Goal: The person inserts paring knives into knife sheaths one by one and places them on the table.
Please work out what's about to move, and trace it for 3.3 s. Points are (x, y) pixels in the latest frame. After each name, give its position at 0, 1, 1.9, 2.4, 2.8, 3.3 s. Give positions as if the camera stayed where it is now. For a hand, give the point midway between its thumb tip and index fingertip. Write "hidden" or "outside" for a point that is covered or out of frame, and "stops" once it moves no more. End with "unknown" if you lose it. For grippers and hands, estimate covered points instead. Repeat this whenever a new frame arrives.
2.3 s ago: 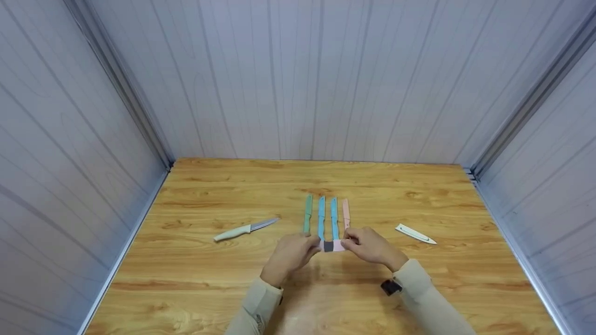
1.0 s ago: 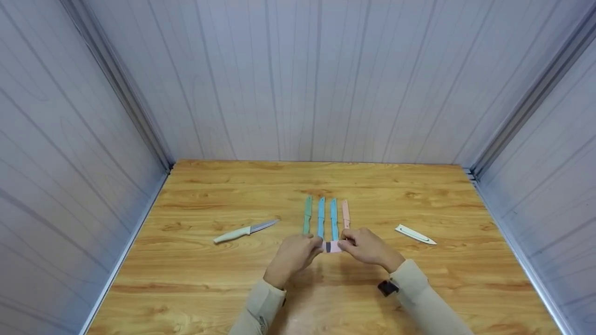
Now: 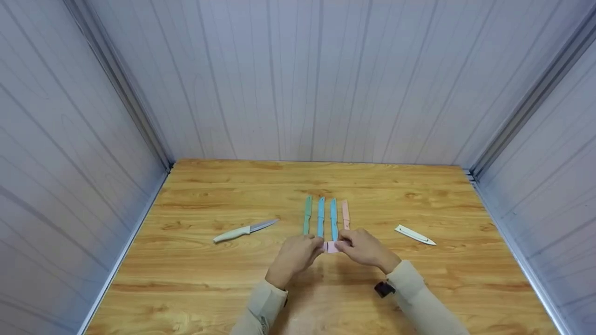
pink-handled paring knife: (323, 247) (322, 247) (325, 240) (332, 236) (344, 239) (371, 239)
pink knife sheath: (342, 246) (343, 245) (347, 226) (351, 218) (356, 214) (368, 214)
left hand: (319, 248) (316, 248) (318, 246) (326, 244) (314, 246) (284, 245)
right hand: (335, 244) (334, 246) (342, 224) (333, 228) (345, 222) (362, 222)

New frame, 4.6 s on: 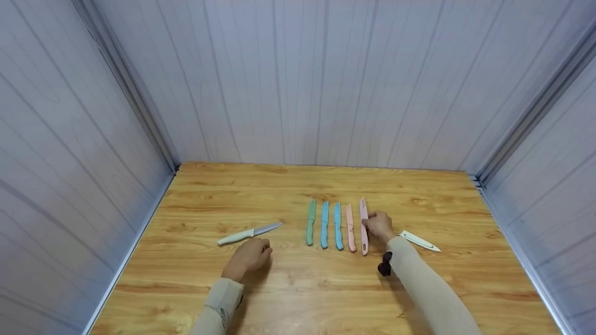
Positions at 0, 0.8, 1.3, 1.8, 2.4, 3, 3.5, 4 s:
white-handled paring knife: (250, 234) (250, 234) (250, 233) (250, 234) (258, 245) (280, 253) (287, 254) (288, 254)
left hand: (267, 249) (246, 232) (244, 232) (243, 234) (253, 243) (276, 254) (282, 256) (283, 256)
right hand: (362, 217) (369, 220) (390, 228) (412, 231) (414, 233) (412, 236) (415, 237) (414, 241)

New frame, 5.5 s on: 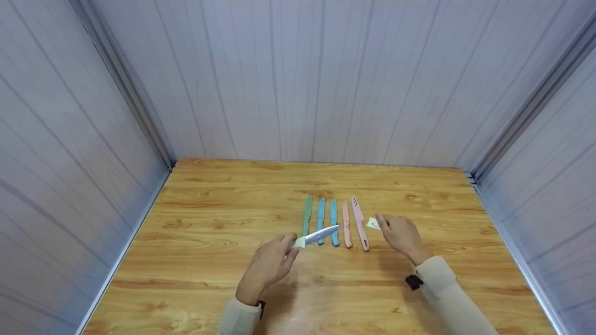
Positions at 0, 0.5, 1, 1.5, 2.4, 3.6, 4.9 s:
white-handled paring knife: (300, 243) (309, 246) (309, 245) (312, 245) (316, 247) (322, 248) (325, 249)
white knife sheath: (383, 225) (374, 232) (372, 235) (370, 237) (362, 240) (355, 246) (352, 247)
left hand: (296, 243) (303, 247) (304, 246) (307, 246) (311, 247) (316, 249) (320, 249)
right hand: (380, 223) (368, 229) (363, 234) (361, 237) (354, 240) (344, 246) (342, 247)

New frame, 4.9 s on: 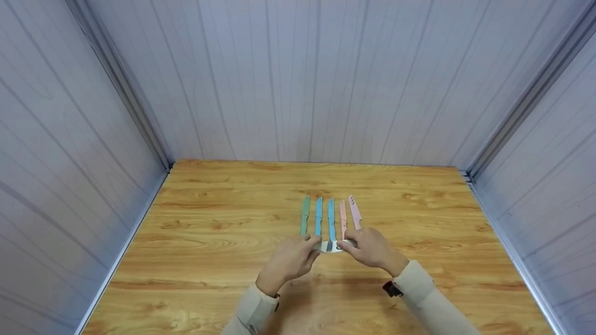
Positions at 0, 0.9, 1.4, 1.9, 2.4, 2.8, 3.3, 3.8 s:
white-handled paring knife: (323, 247) (325, 247) (324, 246) (318, 245) (318, 239) (326, 238) (346, 225) (378, 230)
white knife sheath: (349, 245) (347, 245) (346, 244) (342, 242) (344, 228) (351, 219) (369, 207) (375, 201)
left hand: (317, 247) (319, 247) (319, 246) (313, 245) (313, 242) (322, 241) (319, 246) (295, 250)
right hand: (340, 245) (338, 245) (336, 244) (347, 241) (347, 223) (334, 225) (355, 212) (372, 211)

